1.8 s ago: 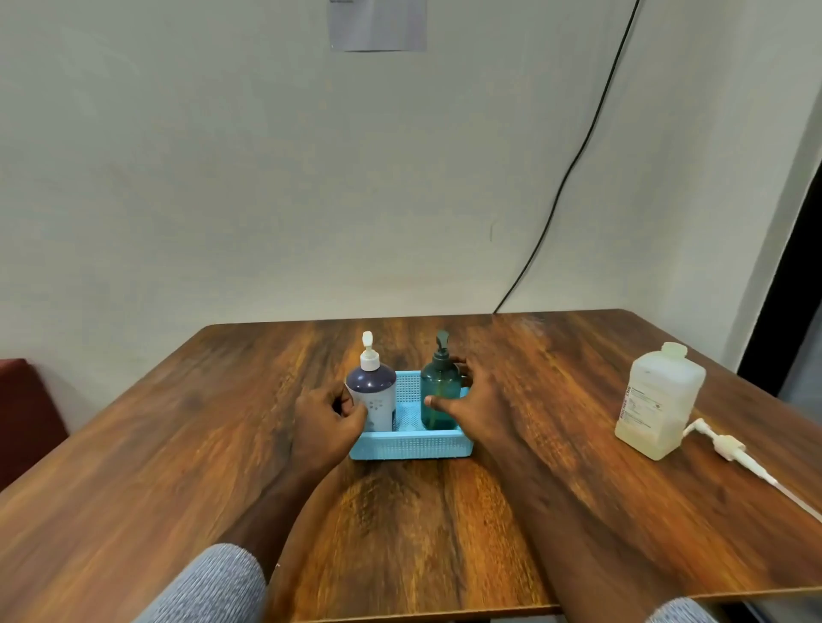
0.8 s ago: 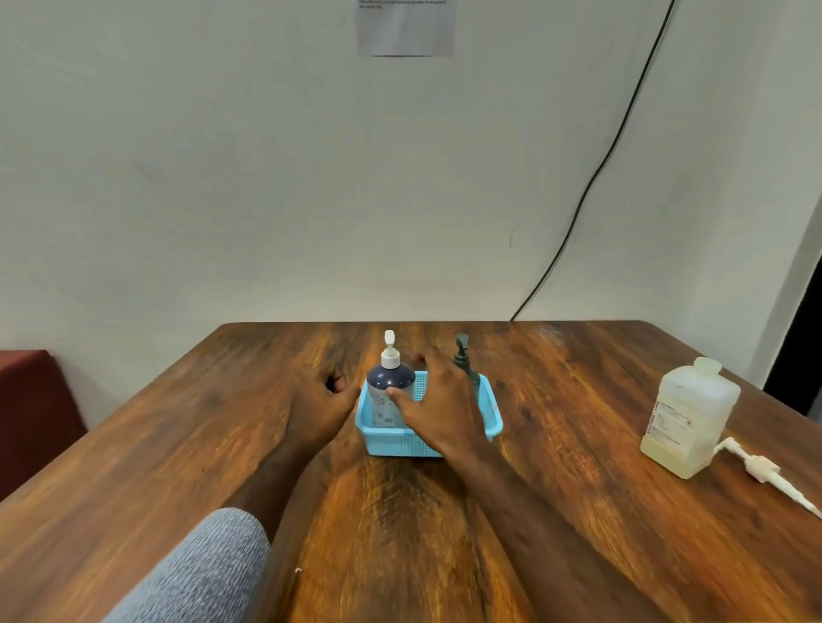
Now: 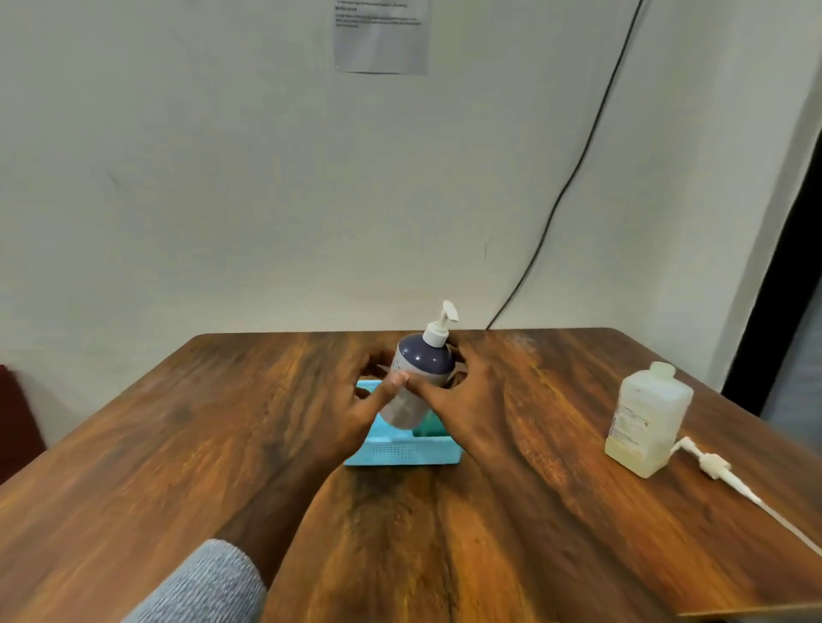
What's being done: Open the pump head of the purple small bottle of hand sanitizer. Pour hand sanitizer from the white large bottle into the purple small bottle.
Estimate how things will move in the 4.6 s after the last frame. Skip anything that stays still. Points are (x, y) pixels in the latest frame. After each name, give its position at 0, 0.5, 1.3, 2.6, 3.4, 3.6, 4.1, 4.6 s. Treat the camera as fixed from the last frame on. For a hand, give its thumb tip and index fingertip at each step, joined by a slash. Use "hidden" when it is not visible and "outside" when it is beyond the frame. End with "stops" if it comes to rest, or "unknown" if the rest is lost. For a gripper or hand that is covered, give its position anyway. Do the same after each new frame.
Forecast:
small purple bottle with white label: (416, 379) (551, 432) (533, 433) (532, 429) (532, 424) (526, 420) (521, 417) (530, 419)
white pump head with short tube: (438, 330) (563, 382) (544, 383) (541, 380) (568, 324) (594, 291) (554, 409) (575, 417)
large white sanitizer bottle: (649, 420) (649, 420) (649, 420) (649, 420) (649, 420) (649, 420) (649, 420) (659, 402)
left hand: (403, 374)/(400, 358) (575, 437)/(547, 389) (553, 434)/(536, 392) (552, 427)/(535, 393) (550, 424)/(532, 392) (547, 420)/(524, 387) (545, 419)/(522, 384) (554, 430)/(523, 380)
right hand: (400, 377)/(434, 342) (536, 427)/(564, 378) (524, 383)/(541, 380) (538, 389)/(555, 357) (564, 335)/(584, 310) (584, 296)/(601, 283) (548, 407)/(555, 409) (599, 388)/(604, 377)

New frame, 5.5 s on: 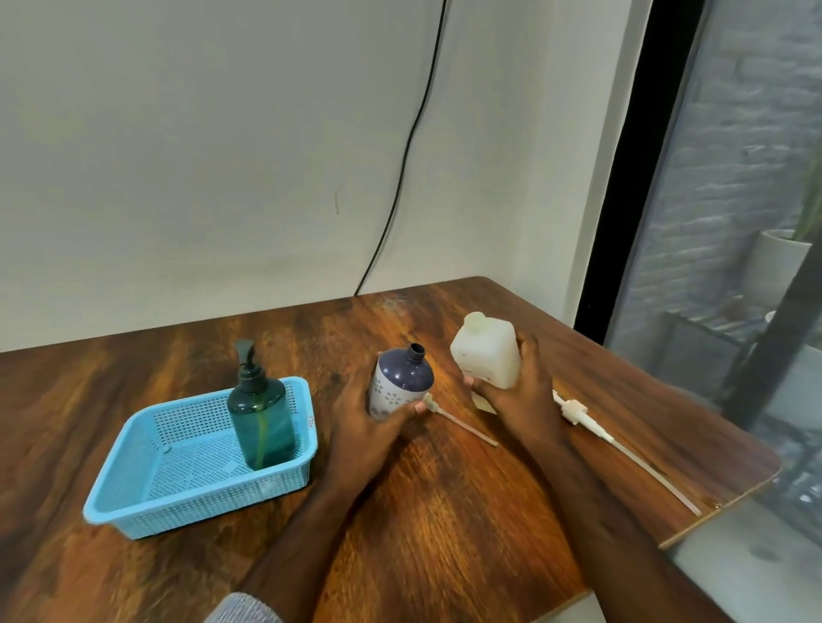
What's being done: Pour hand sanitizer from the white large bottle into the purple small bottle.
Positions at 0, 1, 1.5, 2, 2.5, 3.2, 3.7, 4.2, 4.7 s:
small purple bottle with white label: (399, 384) (405, 393) (403, 395) stops
large white sanitizer bottle: (489, 360) (477, 365) (473, 361) (469, 350) (470, 349) (470, 344) (476, 340) (481, 340) (483, 344)
right hand: (463, 379)/(510, 329) (455, 389)/(484, 339) (449, 383)/(483, 333) (452, 373)/(481, 320) (460, 374)/(482, 324) (462, 371)/(476, 319) stops

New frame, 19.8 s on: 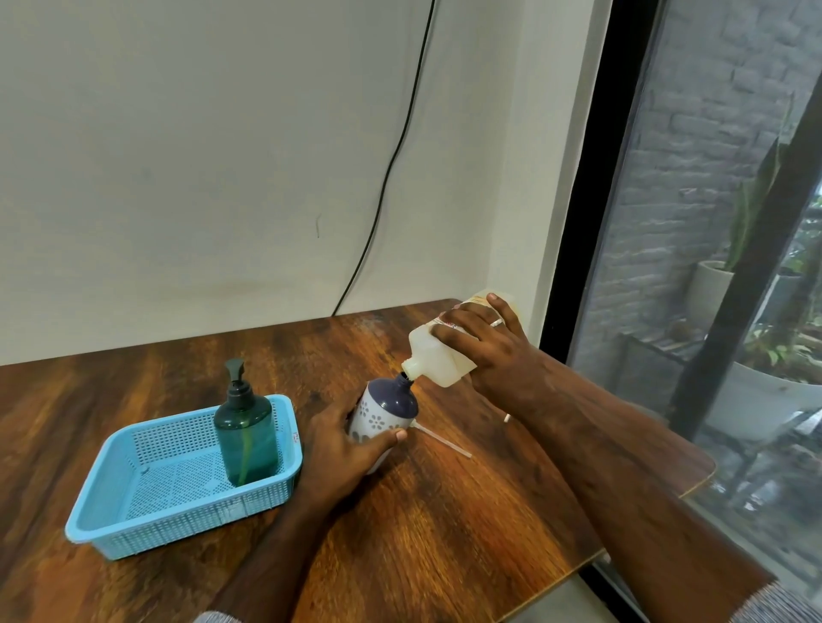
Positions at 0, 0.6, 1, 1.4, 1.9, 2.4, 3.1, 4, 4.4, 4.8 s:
large white sanitizer bottle: (456, 342) (455, 340) (452, 339) (452, 339) (451, 338) (449, 335) (447, 333) (442, 325) stops
right hand: (466, 374)/(436, 329) (468, 374)/(434, 328) (467, 370)/(431, 327) (466, 369)/(430, 327) (468, 363)/(430, 326) (472, 359)/(428, 326) (473, 358)/(425, 327) (466, 347)/(416, 323) (452, 338)/(409, 324) (459, 349)/(413, 322)

